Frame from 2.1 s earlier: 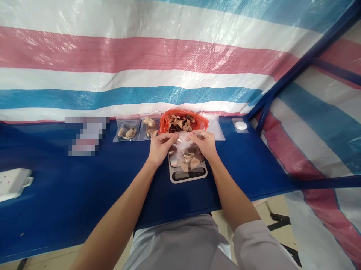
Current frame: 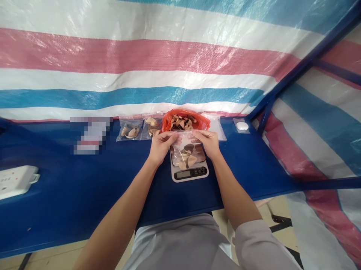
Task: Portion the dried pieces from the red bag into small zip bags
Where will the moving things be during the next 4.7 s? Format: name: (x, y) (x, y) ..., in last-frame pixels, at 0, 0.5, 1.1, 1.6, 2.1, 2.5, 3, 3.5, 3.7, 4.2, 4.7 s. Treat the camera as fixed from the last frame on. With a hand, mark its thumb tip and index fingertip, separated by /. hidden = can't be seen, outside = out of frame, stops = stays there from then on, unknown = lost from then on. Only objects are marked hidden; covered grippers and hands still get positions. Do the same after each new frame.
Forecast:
clear zip bag of dried pieces: (187, 151) (187, 151) (179, 148) (149, 139) (131, 125) (134, 129) (131, 126) stops
left hand: (180, 134)/(179, 136) (181, 135)/(180, 136) (170, 127)/(172, 129) (137, 119)/(141, 124) (106, 113)/(101, 102) (135, 139)/(138, 127) (136, 136)/(139, 124) (135, 134)/(139, 123) (137, 133)/(139, 123) (161, 140)/(161, 132) (163, 142)/(160, 129)
right hand: (192, 131)/(190, 132) (190, 133)/(188, 133) (186, 132)/(183, 130) (150, 130)/(152, 129) (133, 110)/(131, 110) unknown

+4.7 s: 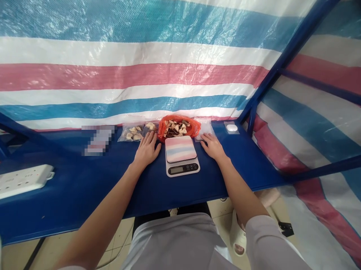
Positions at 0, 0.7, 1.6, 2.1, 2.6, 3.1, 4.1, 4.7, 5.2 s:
small clear zip bag: hidden (206, 129) (206, 129) (203, 133) (195, 133) (180, 142) (154, 151) (163, 145) (160, 148)
left hand: (160, 144)/(158, 134) (160, 144)/(159, 135) (159, 152)/(158, 143) (159, 152)/(158, 143) (162, 142)/(164, 136) (171, 131)/(174, 131) (160, 129)/(162, 130) (165, 137)/(166, 137) (168, 129)/(165, 134)
right hand: (202, 142)/(200, 135) (202, 141)/(200, 138) (204, 141)/(200, 140) (209, 130)/(207, 130) (193, 125)/(193, 125) (186, 124)/(185, 126) (162, 131)/(163, 129) (171, 130)/(172, 130) (170, 137)/(168, 137)

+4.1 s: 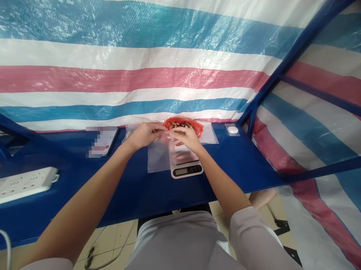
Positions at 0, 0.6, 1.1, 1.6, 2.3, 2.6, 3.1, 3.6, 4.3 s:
small clear zip bag: (160, 153) (168, 147) (164, 150) (166, 146) (170, 139) (172, 139) (172, 137) stops
left hand: (166, 132)/(168, 133) (170, 140)/(170, 139) (173, 132)/(170, 137) (175, 136)/(173, 139) (168, 138)/(163, 141) (178, 150)/(169, 123) (179, 143)/(173, 125) (180, 143)/(174, 127) (182, 140)/(177, 125)
right hand: (169, 134)/(169, 132) (176, 133)/(176, 132) (175, 139)/(172, 139) (173, 139)/(172, 139) (179, 136)/(181, 140) (178, 137)/(178, 140) (180, 135)/(180, 138) (170, 139)/(171, 142) (171, 134)/(169, 135)

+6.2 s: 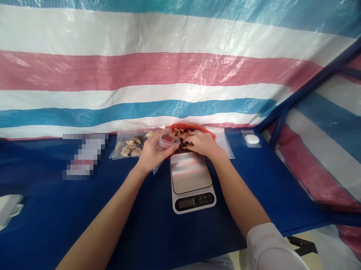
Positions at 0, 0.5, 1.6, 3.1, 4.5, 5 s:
brown dried pieces: hidden hidden hidden (195, 135) (186, 140) hidden
left hand: (178, 146)/(172, 131) (179, 147)/(174, 132) (180, 147)/(175, 132) (180, 147)/(176, 133) (184, 152)/(182, 135) (179, 149)/(174, 132)
right hand: (185, 144)/(182, 143) (185, 137)/(182, 133) (192, 137)/(187, 133) (191, 135)/(187, 133) (177, 143)/(173, 144) (193, 141)/(190, 142)

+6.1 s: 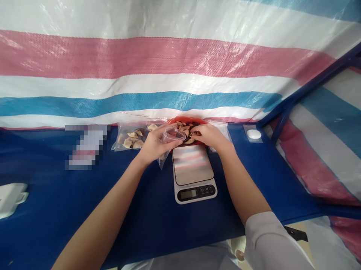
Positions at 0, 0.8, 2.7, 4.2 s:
brown dried pieces: hidden (199, 127) (190, 134) hidden
right hand: (194, 135)/(191, 137) (192, 131)/(188, 128) (183, 140)/(175, 135) (191, 137)/(190, 140)

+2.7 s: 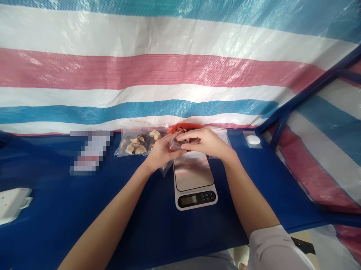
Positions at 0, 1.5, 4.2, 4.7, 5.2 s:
small clear zip bag: (171, 151) (167, 151) (170, 159) (176, 164) (194, 168)
left hand: (187, 152)/(185, 135) (179, 146)/(176, 132) (174, 145)/(175, 145) (180, 150)/(178, 147) (180, 174)/(182, 160)
right hand: (183, 146)/(176, 141) (192, 142)/(191, 146) (183, 148)/(180, 152) (188, 155)/(185, 157) (211, 161)/(207, 157)

